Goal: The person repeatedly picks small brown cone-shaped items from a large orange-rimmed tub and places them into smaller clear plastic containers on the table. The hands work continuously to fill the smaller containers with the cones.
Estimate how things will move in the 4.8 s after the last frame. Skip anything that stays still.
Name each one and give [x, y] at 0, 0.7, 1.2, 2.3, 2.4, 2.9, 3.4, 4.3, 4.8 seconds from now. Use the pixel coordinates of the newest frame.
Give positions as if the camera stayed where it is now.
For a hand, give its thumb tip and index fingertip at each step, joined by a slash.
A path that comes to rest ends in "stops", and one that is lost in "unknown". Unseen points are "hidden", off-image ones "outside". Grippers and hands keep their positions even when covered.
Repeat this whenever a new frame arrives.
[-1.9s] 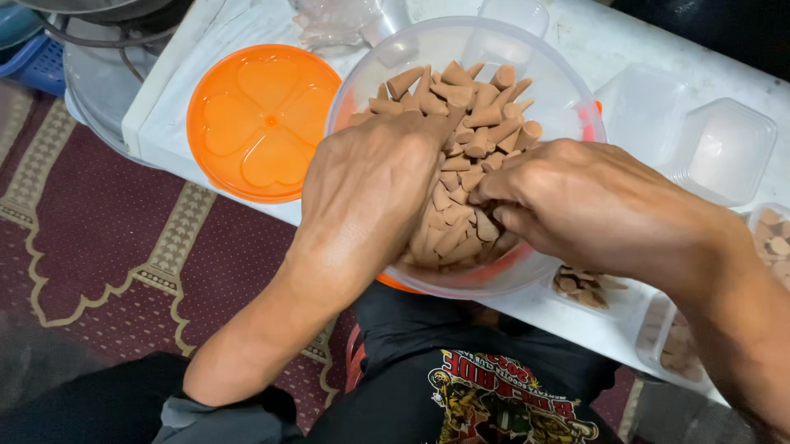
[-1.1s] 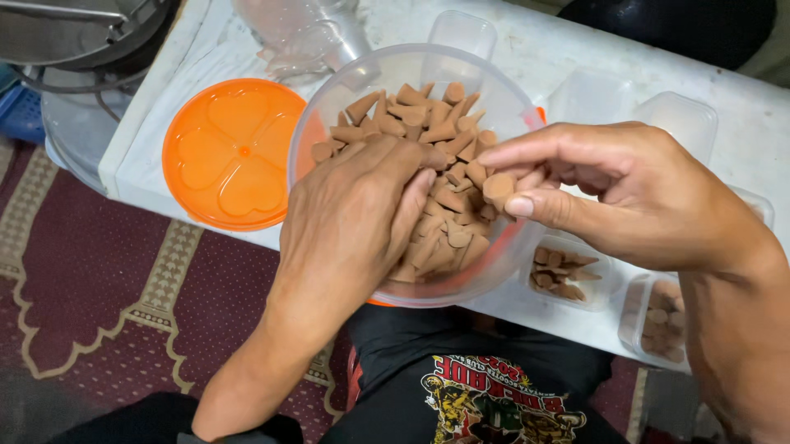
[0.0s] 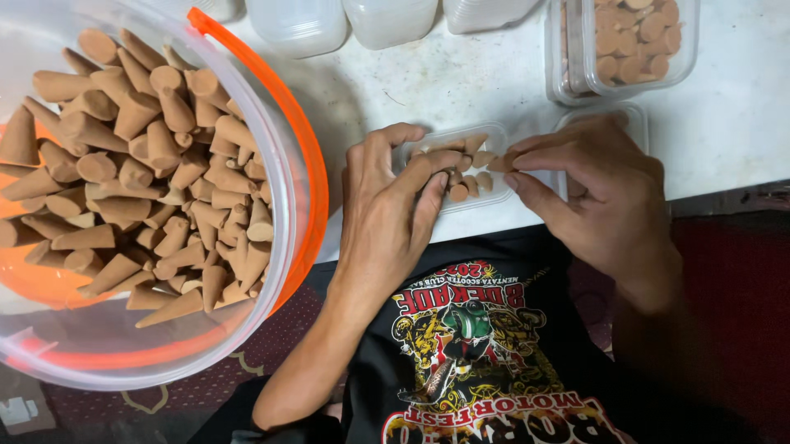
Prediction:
brown incense cone: [496, 164] [457, 159] [448, 159] [451, 161] [450, 161] [445, 159] [443, 159] hidden hidden
left hand: [440, 175]/[460, 158] [418, 175]/[429, 157] [413, 177]/[426, 154] [412, 176]/[423, 157] [412, 176]/[423, 157] [407, 180]/[428, 164] [407, 185]/[421, 166] [80, 227]/[69, 226] [74, 220]/[61, 224]
right hand: [504, 169]/[514, 162] [459, 167]/[461, 162] [467, 162]/[457, 157] [463, 166]/[450, 160] [458, 160]/[449, 155] [450, 158]/[449, 161] [454, 160]/[444, 150] [201, 144]/[235, 136] [217, 126]/[185, 106]

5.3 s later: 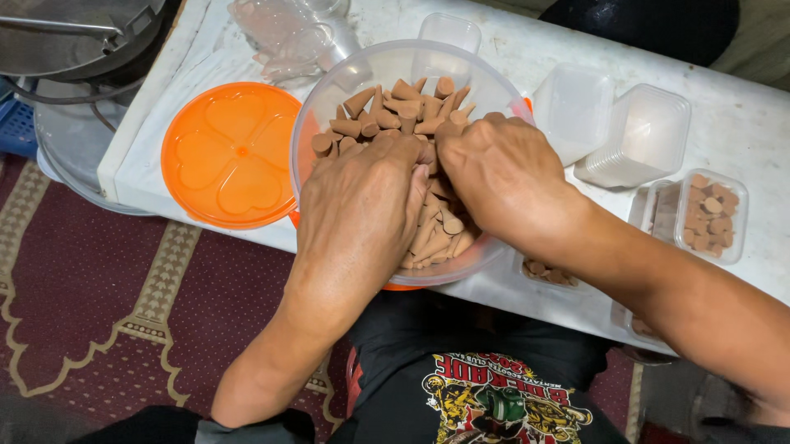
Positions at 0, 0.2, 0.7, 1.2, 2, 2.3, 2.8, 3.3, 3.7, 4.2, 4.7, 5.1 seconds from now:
brown incense cone: hidden hidden [650, 227] [623, 260] [604, 252] [603, 251] [601, 250] [601, 250] [602, 252] hidden hidden hidden
left hand: [417, 169]/[411, 174] [414, 174]/[406, 178] [630, 346]/[636, 332] [599, 286]/[599, 244] [589, 288]/[591, 253] [585, 288]/[588, 254] [587, 280]/[589, 247] [586, 279]/[589, 251] [593, 286]/[598, 249] [617, 370]/[636, 308] [389, 156]/[386, 160] [411, 154]/[410, 140]
right hand: [483, 161]/[469, 161] [476, 171]/[469, 164] [649, 227]/[668, 208] [626, 264]/[635, 262] [604, 259]/[604, 259] [605, 261]/[603, 257] [605, 264]/[602, 255] [605, 261]/[602, 254] [622, 259]/[620, 249] [632, 213]/[630, 205] [455, 195]/[465, 205] [478, 196]/[461, 170]

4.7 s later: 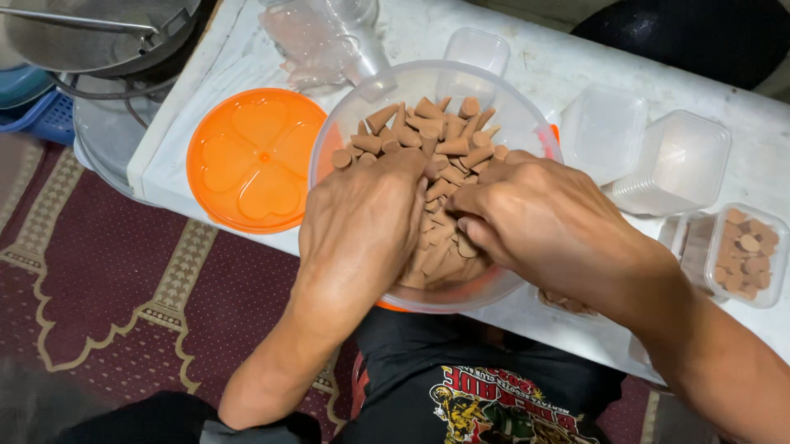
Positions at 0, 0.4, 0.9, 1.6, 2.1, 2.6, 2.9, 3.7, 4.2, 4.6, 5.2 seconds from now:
brown incense cone: hidden [493, 208] [685, 295] [632, 297] [622, 299] [619, 299] [617, 299] [623, 302] [623, 302] [623, 302] hidden
left hand: [416, 182]/[412, 184] [438, 182]/[437, 167] [684, 377]/[690, 373] [595, 324]/[613, 274] [595, 325]/[613, 277] [598, 326]/[614, 278] [597, 325]/[615, 276] [596, 326]/[611, 277] [595, 324]/[614, 276] [610, 325]/[620, 271] [590, 353]/[594, 305]
right hand: [477, 222]/[488, 232] [502, 229]/[486, 201] [675, 302]/[696, 291] [619, 301]/[632, 304] [628, 307]/[632, 302] [619, 314]/[609, 295] [614, 303]/[608, 297] [636, 301]/[634, 295] [630, 298]/[626, 287] [631, 299]/[628, 283] [623, 240]/[634, 252]

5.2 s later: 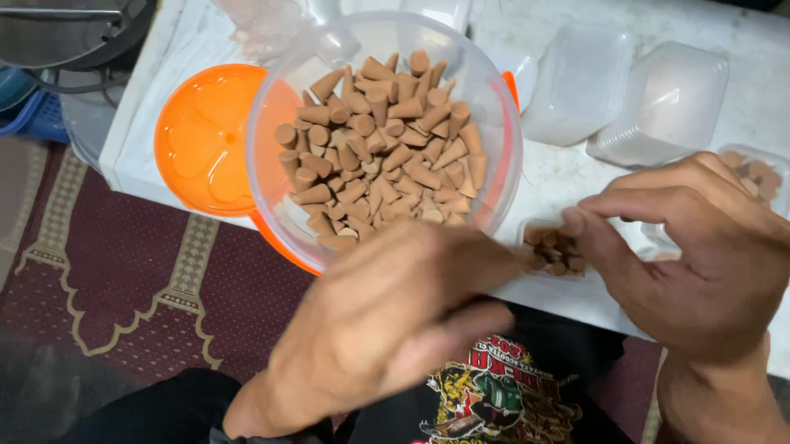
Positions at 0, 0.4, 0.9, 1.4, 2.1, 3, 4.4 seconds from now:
small clear plastic container: [558, 250] [558, 250] [558, 250] [558, 250] [566, 256] [573, 256] [574, 258]
brown incense cone: hidden hidden [426, 160] [652, 249] [644, 250] [647, 241] [607, 239]
left hand: [502, 317]/[511, 266] [371, 156]/[355, 178] [364, 145]/[374, 129] [624, 324]/[632, 299] [587, 248]/[585, 213] [608, 233]/[604, 235] [561, 237]/[593, 214]
right hand: [577, 198]/[589, 211] [432, 174]/[444, 188] [449, 183]/[420, 144] [638, 264]/[663, 255] [635, 258]/[654, 255] [640, 251]/[659, 250] [620, 262]/[601, 239]

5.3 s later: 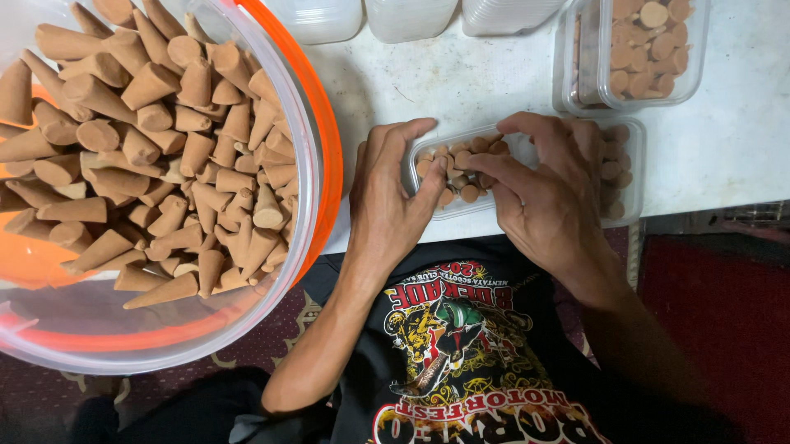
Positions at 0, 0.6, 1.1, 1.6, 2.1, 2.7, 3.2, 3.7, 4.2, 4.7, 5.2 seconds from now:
pale tan incense cone: [267, 210] [267, 210] [267, 210] [267, 210] [267, 210] [267, 210] [267, 210] [267, 210] [243, 197] [213, 180] [243, 202]
left hand: [437, 162]/[432, 125] [448, 214]/[420, 140] [459, 216]/[428, 144] [472, 237]/[420, 162] [424, 204]/[401, 150] [409, 155]/[418, 135] [388, 206]/[398, 162] outside/[5, 309] [102, 234]/[88, 221] [94, 216]/[91, 251] [26, 203]/[36, 207]
right hand: [498, 154]/[463, 157] [526, 164]/[490, 148] [544, 179]/[527, 163] [511, 174]/[515, 136] [514, 174]/[520, 137] [513, 219]/[510, 167] [533, 201]/[534, 168] [129, 240]/[102, 226] [264, 224]/[276, 220] [176, 213]/[151, 208] [192, 214]/[233, 222]

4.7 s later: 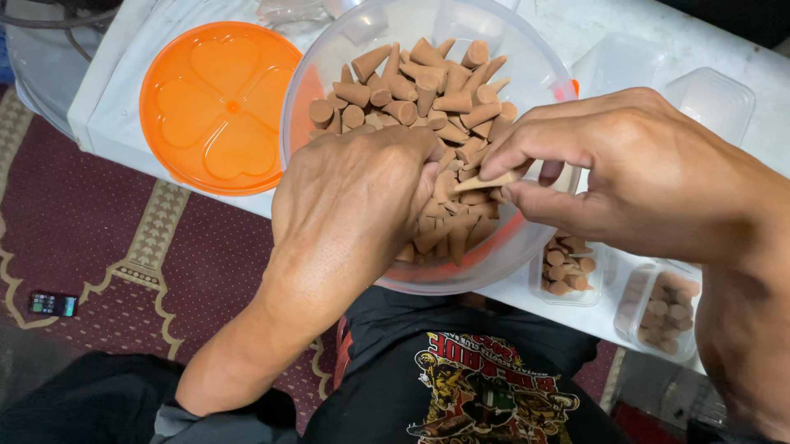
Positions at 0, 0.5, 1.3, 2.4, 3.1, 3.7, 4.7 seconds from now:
pale tan incense cone: [486, 181] [470, 204] [456, 188] stops
brown incense cone: hidden hidden [519, 200] [596, 300] [616, 244] [590, 239] hidden
left hand: [416, 167]/[396, 188] [417, 141]/[404, 145] [465, 146]/[461, 136] [616, 306]/[594, 305] [580, 239]/[583, 210] [575, 238]/[577, 204] [593, 238]/[582, 217]
right hand: [517, 193]/[490, 182] [492, 197]/[505, 215] [553, 194]/[561, 198] [594, 320]/[610, 296] [616, 252]/[629, 239] [597, 248]/[592, 236] [635, 249]/[630, 230]

